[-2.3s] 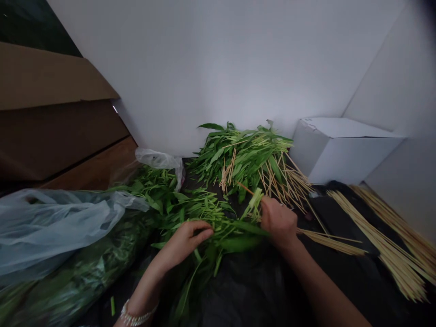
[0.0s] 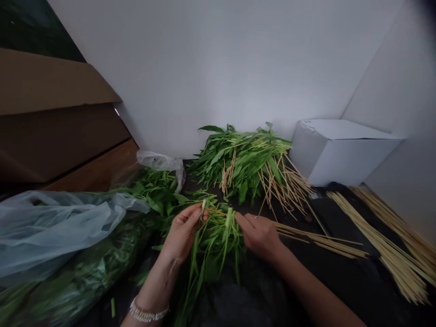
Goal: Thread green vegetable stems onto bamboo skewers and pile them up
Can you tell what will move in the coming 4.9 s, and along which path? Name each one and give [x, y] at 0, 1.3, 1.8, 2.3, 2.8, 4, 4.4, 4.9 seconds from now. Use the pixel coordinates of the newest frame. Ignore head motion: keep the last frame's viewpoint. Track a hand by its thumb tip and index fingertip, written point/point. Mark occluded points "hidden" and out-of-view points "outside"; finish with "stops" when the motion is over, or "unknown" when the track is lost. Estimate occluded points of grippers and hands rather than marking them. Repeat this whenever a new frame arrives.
leafy green stem: [200, 224] [199, 226] [204, 229] [219, 231] hidden hidden hidden hidden
left hand: [205, 210]/[204, 205] [203, 212]/[202, 208] [207, 214]/[206, 212] [221, 221]/[219, 219] [193, 210]/[190, 202] [196, 207]/[192, 206] [199, 210]/[194, 207] [198, 209]/[197, 205]
right hand: [246, 224]/[235, 215] [243, 226]/[232, 217] stops

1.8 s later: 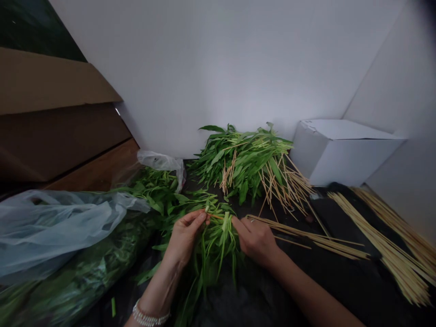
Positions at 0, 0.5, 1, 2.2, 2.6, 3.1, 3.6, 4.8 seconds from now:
leafy green stem: [204, 229] [219, 231] hidden hidden hidden hidden hidden hidden
leafy green stem: hidden hidden hidden [195, 209] [198, 208] [198, 212] [202, 217] [205, 218]
left hand: [207, 214]/[206, 212] [221, 221]/[220, 219] [193, 210]/[190, 202] [196, 207]/[193, 206] [199, 210]/[195, 207] [198, 209]/[198, 205] [203, 212]/[203, 207] [207, 214]/[210, 213]

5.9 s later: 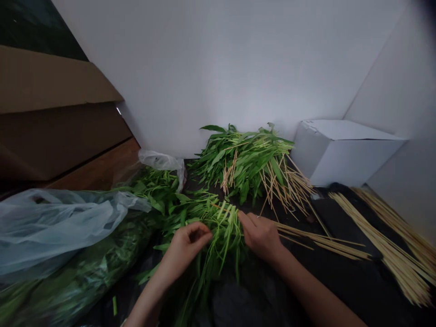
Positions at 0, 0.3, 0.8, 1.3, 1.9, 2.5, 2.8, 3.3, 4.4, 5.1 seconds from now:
bamboo skewer with green stems: [228, 212] [227, 212] [227, 212] [225, 216] [223, 217] [223, 218] [222, 218] [220, 220] [222, 216] [221, 216]
leafy green stem: [220, 214] [219, 214] [219, 214] [216, 218] [214, 220] [214, 220] [214, 221] [213, 223] hidden hidden
leafy green stem: hidden hidden [190, 239] [194, 222] [200, 221] [201, 222] [203, 223] [206, 223] hidden hidden
left hand: [211, 235]/[209, 239] [209, 246]/[209, 245] [204, 231]/[201, 230] [195, 212]/[193, 207] [203, 215]/[200, 211] [203, 216]/[200, 212] [205, 217]/[201, 213] [209, 221]/[205, 218] [214, 237]/[217, 229] [190, 212]/[188, 207]
right hand: [246, 221]/[237, 214] [245, 222]/[236, 214] [245, 223]/[236, 214] [243, 226]/[234, 217] [242, 227]/[233, 218] stops

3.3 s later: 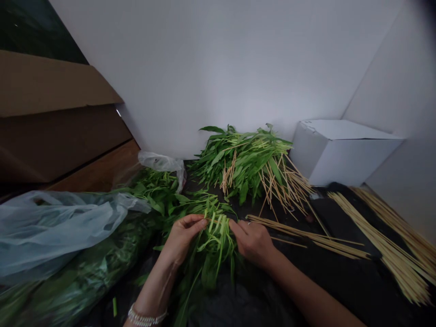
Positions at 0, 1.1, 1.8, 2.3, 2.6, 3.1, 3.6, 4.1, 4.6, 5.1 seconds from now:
bamboo skewer with green stems: [219, 221] [221, 217] [220, 216] [219, 218] [219, 218] [219, 218] [217, 219] [212, 214] [199, 200] [207, 180]
leafy green stem: hidden hidden [185, 218] [199, 222] [200, 222] [201, 223] [204, 224] hidden hidden hidden
left hand: [208, 221]/[204, 219] [213, 237]/[216, 230] [189, 213]/[187, 208] [201, 216]/[203, 214] [201, 217]/[203, 215] [203, 217]/[203, 214] [206, 219]/[206, 217] [204, 216]/[203, 213] [170, 191]/[160, 179] [209, 220]/[214, 216]
right hand: [238, 231]/[229, 222] [239, 228]/[230, 220] [240, 228]/[230, 220] [238, 229]/[229, 221] [239, 230]/[229, 221] [239, 229]/[229, 221] [237, 231]/[228, 222] [236, 226]/[229, 215] [240, 219]/[235, 217] [243, 215]/[238, 215]

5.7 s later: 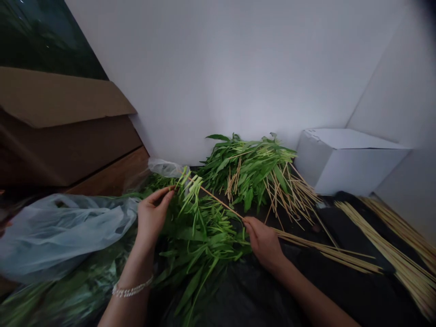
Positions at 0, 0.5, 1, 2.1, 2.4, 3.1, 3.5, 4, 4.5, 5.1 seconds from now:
bamboo skewer with green stems: [206, 192] [191, 207] [191, 207] [193, 209] [193, 210] [194, 210] [198, 200] [212, 181] [215, 146] [243, 155]
left hand: [172, 191]/[171, 186] [163, 195]/[161, 189] [164, 197]/[162, 192] [162, 200]/[163, 195] [163, 201]/[163, 194] [168, 202]/[169, 196] [170, 205]/[171, 199] [243, 217]/[247, 218] [221, 172]/[220, 178] [238, 169]/[238, 172]
right hand: [247, 225]/[241, 222] [242, 232]/[232, 223] [243, 233]/[232, 223] [244, 233]/[232, 224] [243, 235]/[232, 225] [244, 235]/[232, 227] [242, 231]/[234, 227] [245, 228]/[237, 223] [238, 234]/[231, 219] [240, 240]/[231, 224]

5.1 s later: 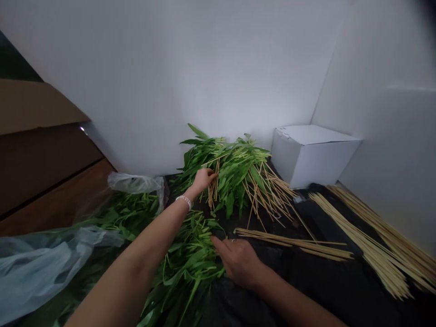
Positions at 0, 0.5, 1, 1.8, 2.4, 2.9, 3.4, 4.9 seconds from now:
bare bamboo skewer: hidden hidden hidden [238, 238] [223, 234] [220, 236] [220, 236] [221, 242]
leafy green stem: hidden hidden hidden [177, 299] [199, 241] [196, 243] [196, 244] [220, 250]
left hand: [216, 174]/[216, 178] [197, 211]/[199, 213] [191, 274]/[189, 276] [186, 288]/[189, 287] [203, 233]/[205, 226] [201, 236]/[202, 228] [202, 236]/[201, 229] [215, 251]/[220, 243]
right hand: [222, 255]/[211, 239] [242, 231]/[247, 232] [258, 236]/[256, 236] [235, 238]/[233, 238] [233, 240]/[224, 232] [231, 242]/[223, 234] [232, 244]/[223, 236] [229, 247]/[225, 247]

